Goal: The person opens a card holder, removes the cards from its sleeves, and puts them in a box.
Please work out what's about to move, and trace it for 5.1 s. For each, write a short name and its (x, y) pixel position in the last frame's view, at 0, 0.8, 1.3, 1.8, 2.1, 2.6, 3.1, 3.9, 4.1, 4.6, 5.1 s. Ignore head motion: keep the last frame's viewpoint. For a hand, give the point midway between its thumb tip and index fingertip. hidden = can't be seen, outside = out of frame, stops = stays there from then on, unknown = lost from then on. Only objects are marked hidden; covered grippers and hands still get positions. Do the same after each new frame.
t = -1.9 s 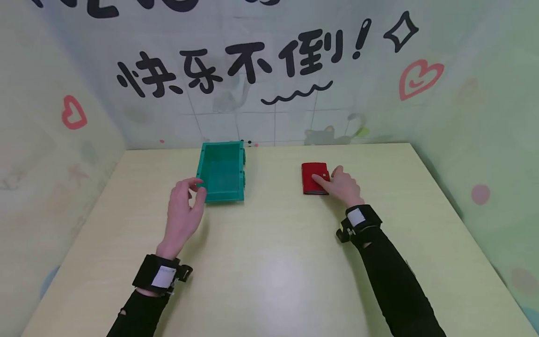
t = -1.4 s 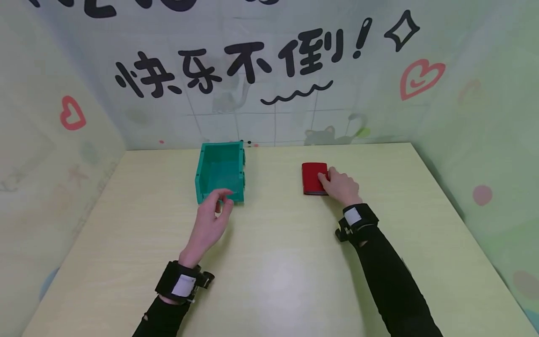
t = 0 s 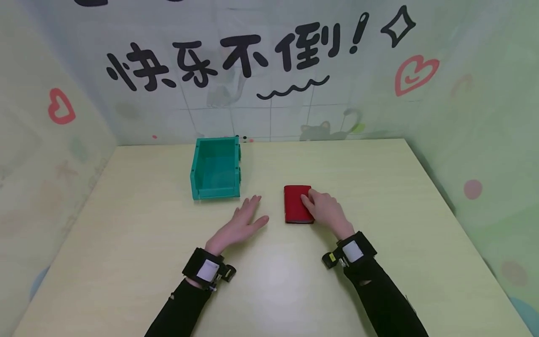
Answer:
red card holder: (298, 204) (282, 223) (283, 223) (283, 224) (283, 224) (284, 225) (285, 225) (269, 226) stops
left hand: (261, 205) (272, 212) (275, 212) (273, 212) (273, 213) (285, 214) (289, 206) (250, 212) (252, 214) (261, 207) (265, 221)
right hand: (302, 202) (286, 219) (290, 218) (297, 218) (303, 214) (293, 211) (291, 208) (281, 209) stops

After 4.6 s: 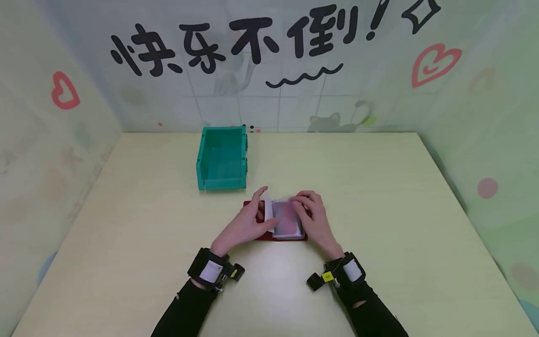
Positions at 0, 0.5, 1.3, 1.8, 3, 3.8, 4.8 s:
red VIP card: hidden (286, 218) (286, 218) (286, 218) (284, 219) (276, 214) (259, 220)
left hand: (268, 201) (271, 215) (271, 211) (264, 213) (273, 221) (271, 212) (251, 215)
right hand: (287, 202) (287, 202) (292, 198) (288, 202) (290, 204) (277, 208) (266, 208)

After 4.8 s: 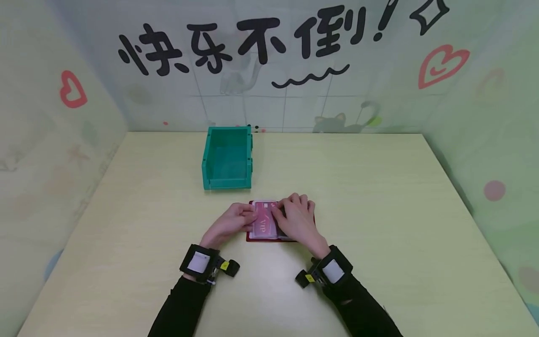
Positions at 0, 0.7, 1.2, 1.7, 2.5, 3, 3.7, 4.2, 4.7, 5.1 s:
right hand: (272, 208) (275, 206) (274, 209) (274, 209) (275, 220) (274, 223) (275, 224) (276, 224) (276, 223) (282, 223)

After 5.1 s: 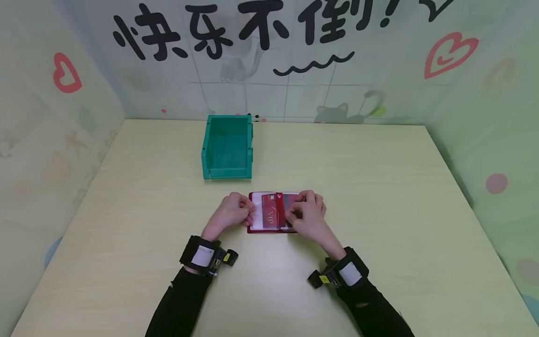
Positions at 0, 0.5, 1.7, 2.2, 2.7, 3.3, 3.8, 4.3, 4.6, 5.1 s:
teal plastic box: (227, 147) (227, 147) (227, 147) (227, 147) (250, 147) (267, 149) (284, 151) (298, 154) (298, 154) (315, 153)
red VIP card: (273, 211) (284, 210) (246, 179) (234, 153) (260, 158) (276, 161) (289, 163) (302, 166) (302, 166) (317, 163)
left hand: (251, 208) (254, 209) (242, 164) (226, 144) (256, 157) (265, 151) (265, 151) (272, 189) (272, 210) (285, 213)
right hand: (283, 215) (288, 211) (272, 212) (269, 216) (271, 217) (272, 216) (272, 216) (303, 189) (314, 168) (331, 164)

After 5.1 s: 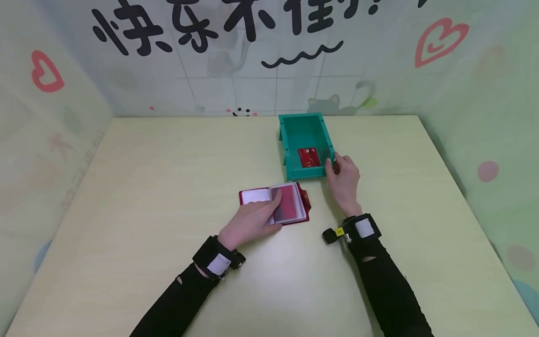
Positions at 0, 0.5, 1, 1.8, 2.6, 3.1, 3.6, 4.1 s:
red VIP card: (285, 203) (285, 204) (284, 206) (286, 207) (287, 208) (287, 208) (285, 208) (264, 206)
left hand: (277, 209) (275, 213) (272, 208) (273, 210) (275, 212) (276, 212) (278, 213) (257, 200)
right hand: (323, 158) (301, 181) (283, 192) (285, 190) (288, 190) (288, 191) (287, 191) (273, 200)

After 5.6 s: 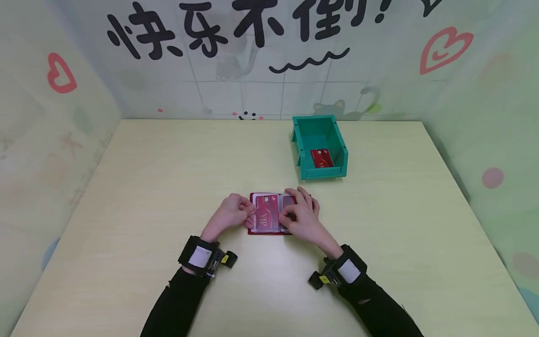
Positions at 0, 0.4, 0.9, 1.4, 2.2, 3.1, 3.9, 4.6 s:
red VIP card: (267, 213) (276, 212) (291, 206) (325, 152) (314, 160) stops
left hand: (252, 209) (254, 210) (254, 212) (256, 210) (256, 210) (256, 202) (288, 209) (281, 191)
right hand: (277, 218) (283, 216) (295, 207) (325, 156) (320, 159) (312, 173) (299, 193) (283, 204)

